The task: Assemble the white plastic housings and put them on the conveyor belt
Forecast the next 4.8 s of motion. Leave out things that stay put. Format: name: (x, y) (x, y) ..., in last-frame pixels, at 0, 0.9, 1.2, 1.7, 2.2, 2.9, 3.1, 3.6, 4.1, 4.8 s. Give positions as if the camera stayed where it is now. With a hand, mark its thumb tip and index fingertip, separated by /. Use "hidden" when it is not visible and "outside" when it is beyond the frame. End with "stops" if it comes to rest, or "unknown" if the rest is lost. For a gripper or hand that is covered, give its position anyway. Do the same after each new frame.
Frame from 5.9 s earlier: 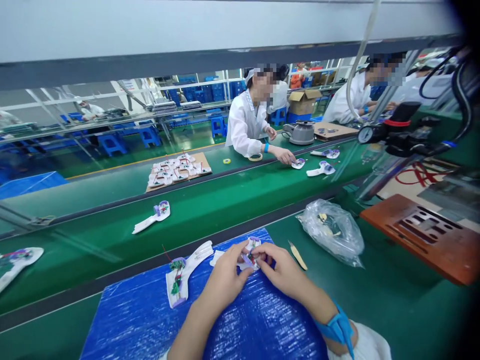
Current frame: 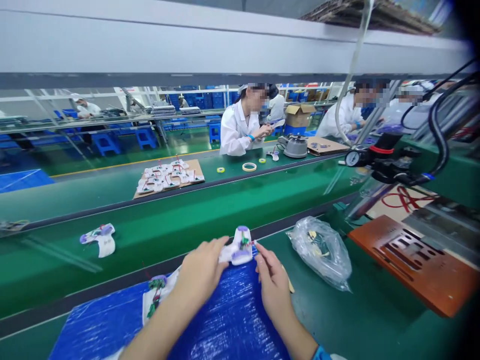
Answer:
white plastic housing with purple display: (239, 249) (215, 295) (218, 293) (223, 287) (228, 286) (209, 267) (174, 222) (98, 251) stops
white plastic housing with purple display: hidden (280, 192) (280, 192) (280, 192) (280, 192) (280, 192) (280, 192) (280, 192) (263, 188) (234, 294)
left hand: (223, 259)/(228, 238) (216, 282)/(223, 287) (227, 298)/(226, 292) (223, 282)/(223, 267) (225, 284)/(231, 269) (213, 251)/(215, 235) (177, 202)/(171, 192) (245, 199)/(248, 190) (249, 203)/(248, 198) (230, 305)/(249, 300)
right hand: (259, 257)/(254, 244) (235, 280)/(230, 287) (235, 281)/(230, 288) (230, 283)/(227, 289) (232, 282)/(229, 291) (250, 267)/(244, 264) (259, 261)/(257, 274) (262, 254)/(261, 271) (264, 251)/(260, 268) (243, 281)/(238, 281)

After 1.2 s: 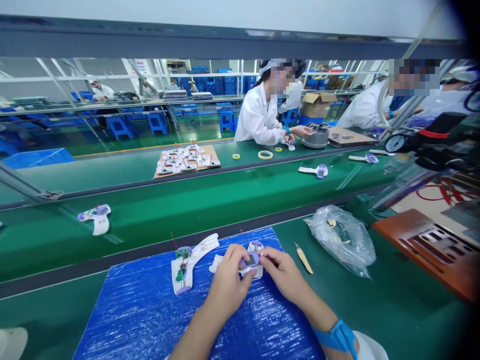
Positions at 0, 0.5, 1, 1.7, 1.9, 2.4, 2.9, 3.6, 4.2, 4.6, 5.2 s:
white plastic housing with purple display: (251, 261) (257, 255) (262, 255) (255, 231) (217, 189) (158, 205) stops
white plastic housing with purple display: (316, 171) (316, 171) (316, 171) (316, 171) (316, 171) (316, 171) (298, 165) (288, 259) (267, 257) (279, 250) (287, 246)
left hand: (250, 270)/(250, 265) (248, 255)/(245, 243) (249, 258)/(253, 245) (239, 227)/(240, 213) (202, 180)/(195, 171) (264, 184)/(267, 176) (268, 188)/(267, 184) (254, 276)/(271, 273) (245, 288)/(269, 283) (251, 261)/(249, 248) (253, 254)/(257, 241)
right hand: (259, 255)/(254, 262) (255, 257)/(251, 262) (257, 256)/(253, 263) (275, 244)/(268, 241) (282, 241)/(279, 252) (284, 235)/(282, 251) (286, 233)/(281, 248) (267, 256)/(261, 256) (262, 261)/(257, 265) (261, 254)/(260, 259) (260, 253)/(257, 258)

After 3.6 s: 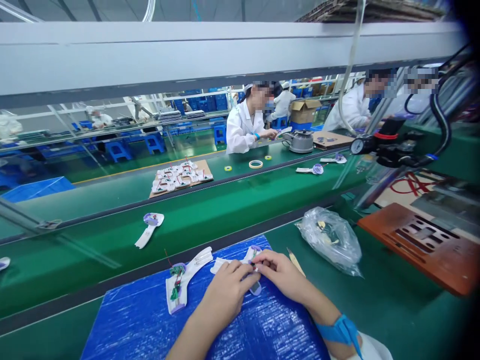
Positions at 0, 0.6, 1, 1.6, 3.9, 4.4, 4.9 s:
white plastic housing with purple display: (251, 263) (236, 263) (243, 255) (253, 250) (72, 250) stops
left hand: (245, 287)/(262, 282) (237, 300)/(259, 292) (241, 271)/(239, 259) (242, 265)/(247, 251) outside outside outside
right hand: (256, 265)/(251, 265) (252, 270)/(247, 275) (250, 263)/(250, 268) (249, 262)/(248, 268) unknown

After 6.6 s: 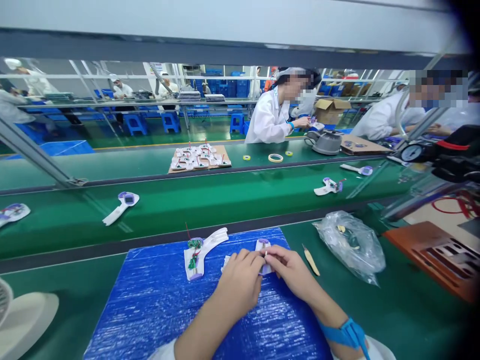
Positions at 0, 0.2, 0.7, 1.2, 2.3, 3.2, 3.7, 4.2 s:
white plastic housing with purple display: (262, 256) (257, 256) (260, 251) (263, 255) (262, 257) (81, 205) stops
white plastic housing with purple display: (329, 187) (329, 187) (329, 187) (329, 187) (329, 187) (329, 187) (272, 236) (270, 242)
left hand: (258, 278)/(267, 267) (257, 263)/(257, 255) (258, 254)/(256, 242) (257, 253)/(262, 239) (259, 255)/(264, 241) (254, 191)/(253, 183) (247, 244)/(260, 226) (263, 259)/(277, 252)
right hand: (265, 255)/(259, 254) (265, 253)/(261, 259) (261, 256)/(259, 258) (265, 253)/(262, 260) (263, 253)/(262, 263) (290, 232)/(285, 235) (291, 234)/(284, 228) (277, 242)/(274, 246)

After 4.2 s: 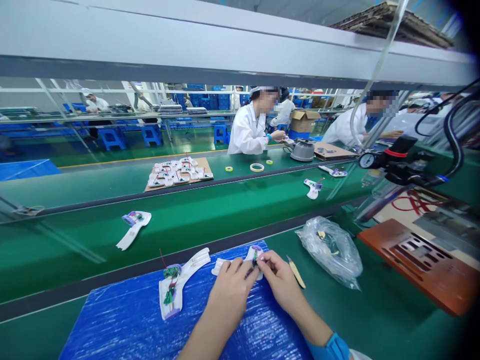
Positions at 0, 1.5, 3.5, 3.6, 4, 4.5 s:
white plastic housing with purple display: (253, 260) (264, 260) (139, 218) stops
white plastic housing with purple display: (313, 187) (313, 187) (268, 197) (267, 204) (247, 263) (246, 260)
left hand: (247, 280)/(261, 270) (246, 263)/(251, 251) (270, 215)/(267, 206) (262, 223)/(262, 211) (227, 291)/(243, 274) (249, 270)/(244, 250)
right hand: (259, 259)/(257, 264) (253, 267)/(250, 273) (275, 248)/(274, 244) (281, 248)/(283, 242) (256, 263)/(253, 257) (257, 257)/(251, 261)

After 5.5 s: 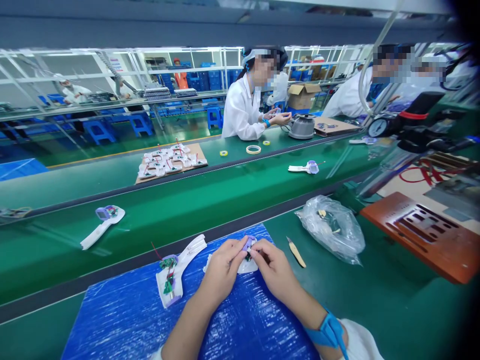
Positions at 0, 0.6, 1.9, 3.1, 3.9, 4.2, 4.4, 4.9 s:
white plastic housing with purple display: (247, 255) (249, 254) (136, 219) stops
white plastic housing with purple display: (305, 168) (305, 168) (305, 168) (238, 253) (269, 237) (272, 232) (270, 232) (276, 231)
left hand: (245, 252)/(251, 237) (245, 252)/(251, 238) (257, 183)/(258, 173) (249, 256)/(251, 240) (245, 242)/(245, 230) (245, 241)/(246, 230) (245, 242)/(247, 231) (246, 244)/(251, 233)
right hand: (252, 250)/(250, 259) (253, 251)/(250, 260) (278, 225)/(273, 227) (256, 241)/(247, 239) (252, 247)/(249, 245) (257, 242)/(250, 244) (252, 243)/(249, 245) (254, 242)/(251, 250)

